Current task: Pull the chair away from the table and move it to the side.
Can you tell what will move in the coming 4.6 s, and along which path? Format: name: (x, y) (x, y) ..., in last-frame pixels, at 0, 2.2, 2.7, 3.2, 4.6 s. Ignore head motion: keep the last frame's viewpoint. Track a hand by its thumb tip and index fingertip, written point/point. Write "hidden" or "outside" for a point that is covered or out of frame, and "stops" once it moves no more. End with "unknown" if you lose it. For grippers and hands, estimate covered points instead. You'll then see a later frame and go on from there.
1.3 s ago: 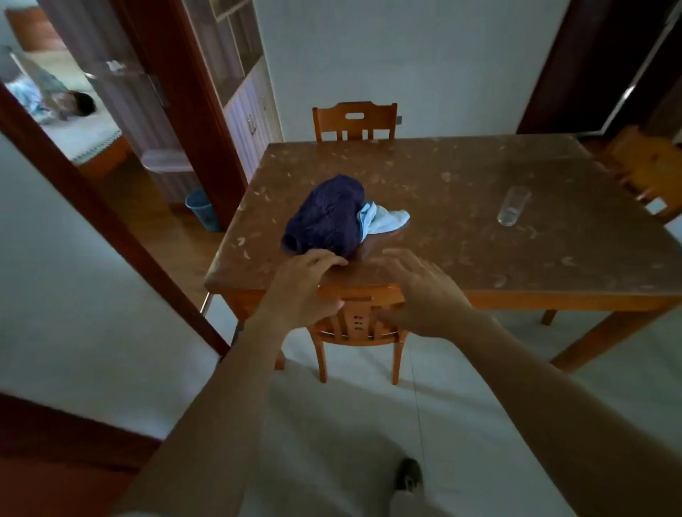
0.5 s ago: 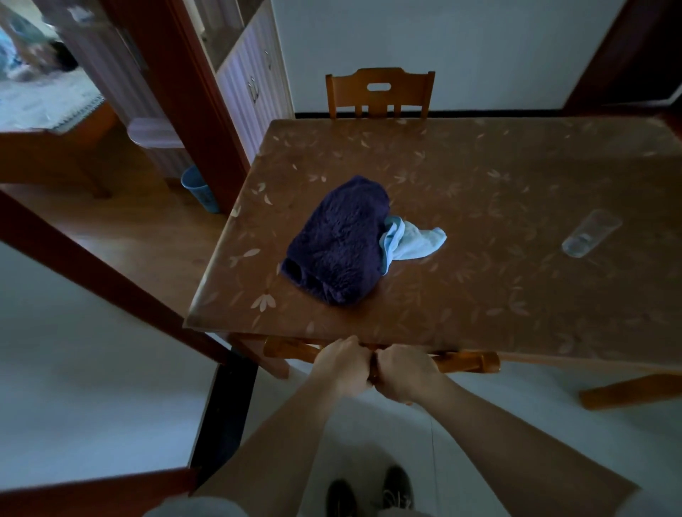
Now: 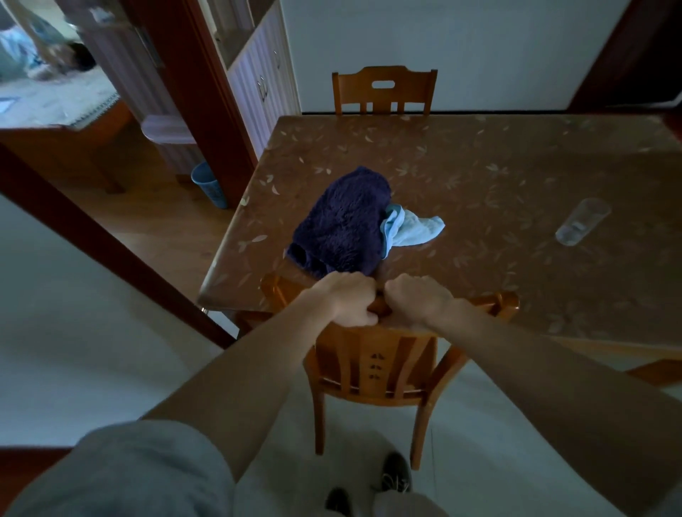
wooden slat-back chair: (375, 368) outside outside outside outside

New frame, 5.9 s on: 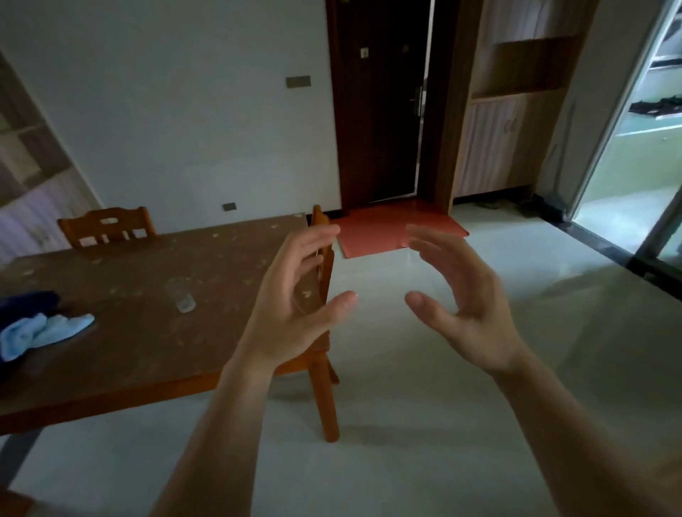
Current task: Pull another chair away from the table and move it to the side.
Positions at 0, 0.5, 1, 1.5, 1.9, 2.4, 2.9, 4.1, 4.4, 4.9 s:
wooden slat-back chair: (323, 267) (323, 267) (323, 267) (323, 267) (323, 267) (323, 267) (323, 248) (371, 225) (399, 221) (438, 226)
left hand: (355, 286)/(339, 225) (372, 170)/(357, 145) (376, 130)/(364, 117) (324, 140)/(307, 126) (312, 143)/(294, 132) (334, 212)/(309, 218) (331, 239)/(328, 241) (343, 209)/(339, 210) (375, 202)/(371, 203) (420, 205)/(421, 200)
right hand: (402, 286)/(411, 232) (390, 173)/(392, 150) (390, 133)/(383, 122) (337, 123)/(322, 118) (314, 128)/(296, 126) (316, 199)/(305, 203) (329, 232)/(328, 232) (344, 204)/(342, 199) (378, 196)/(373, 195) (417, 201)/(414, 197)

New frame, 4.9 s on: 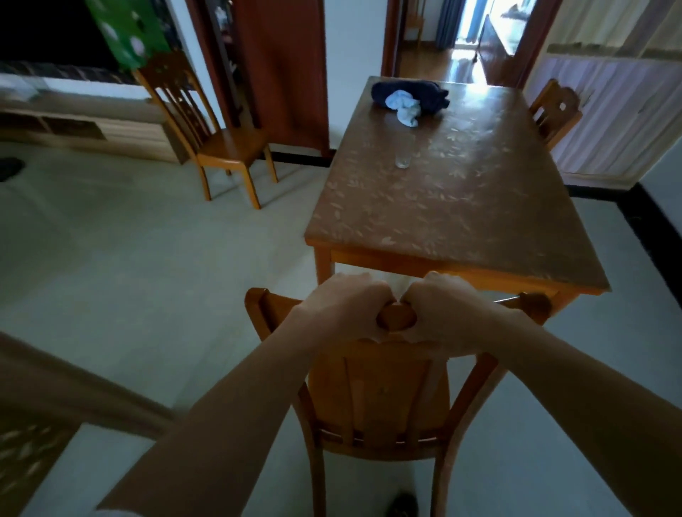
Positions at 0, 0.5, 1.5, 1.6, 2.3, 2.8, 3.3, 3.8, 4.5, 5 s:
wooden slat-back chair: (380, 410) (281, 424) (187, 311) (182, 298) (168, 213) (147, 173) (149, 143) (163, 119) (174, 111) (163, 105)
left hand: (385, 329)/(385, 321) (253, 335)/(249, 325) (131, 231)/(126, 225) (130, 218)/(123, 212) (128, 140)/(119, 129) (120, 108)/(113, 98) (139, 88)/(142, 83) (166, 81)/(167, 78) (187, 81)/(188, 78) (173, 86)/(168, 75)
right hand: (400, 328)/(412, 324) (267, 330)/(279, 322) (147, 221)/(154, 216) (144, 211)/(150, 205) (140, 139)/(145, 133) (128, 107)/(128, 96) (147, 88)/(146, 80) (166, 78)/(167, 72) (187, 85)/(190, 86) (172, 95)/(170, 94)

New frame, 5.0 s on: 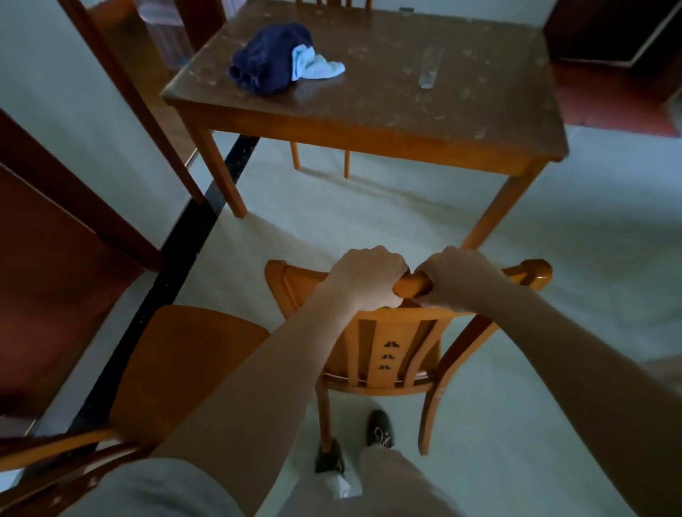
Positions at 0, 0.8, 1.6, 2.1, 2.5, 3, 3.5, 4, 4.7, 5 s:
wooden slat-back chair: (387, 357) (373, 388) (360, 423) (352, 431) (327, 447) (314, 447) (317, 453) (317, 453) (317, 453) hidden
left hand: (400, 289)/(392, 289) outside/(374, 512) outside outside outside outside outside outside outside outside
right hand: (414, 296)/(428, 293) outside outside outside outside outside outside unknown

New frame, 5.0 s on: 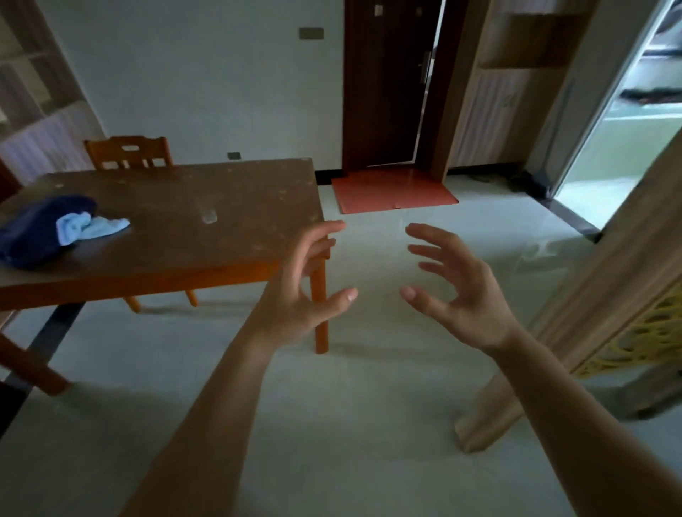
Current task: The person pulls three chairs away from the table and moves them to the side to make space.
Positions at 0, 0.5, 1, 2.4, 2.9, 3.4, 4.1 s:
left hand: (357, 287)/(344, 220) (405, 156)/(397, 125) (379, 108)/(367, 93) (299, 67)/(289, 56) (254, 65)/(241, 56) (206, 63)/(193, 62) (129, 87)/(113, 82)
right hand: (401, 286)/(412, 223) (433, 153)/(437, 134) (390, 110)/(389, 94) (305, 64)/(297, 56) (259, 61)/(248, 55) (206, 63)/(192, 57) (130, 85)/(113, 79)

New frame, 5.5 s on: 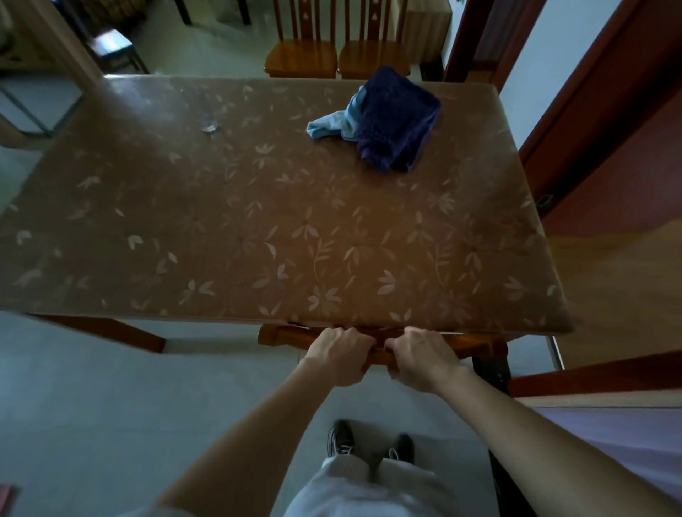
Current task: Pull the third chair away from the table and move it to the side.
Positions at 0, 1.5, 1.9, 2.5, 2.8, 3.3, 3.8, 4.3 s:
wooden slat-back chair: (380, 350) outside outside outside outside outside outside outside
left hand: (370, 350)/(365, 349) outside outside outside outside outside outside outside
right hand: (388, 358)/(390, 355) outside outside outside outside outside outside outside

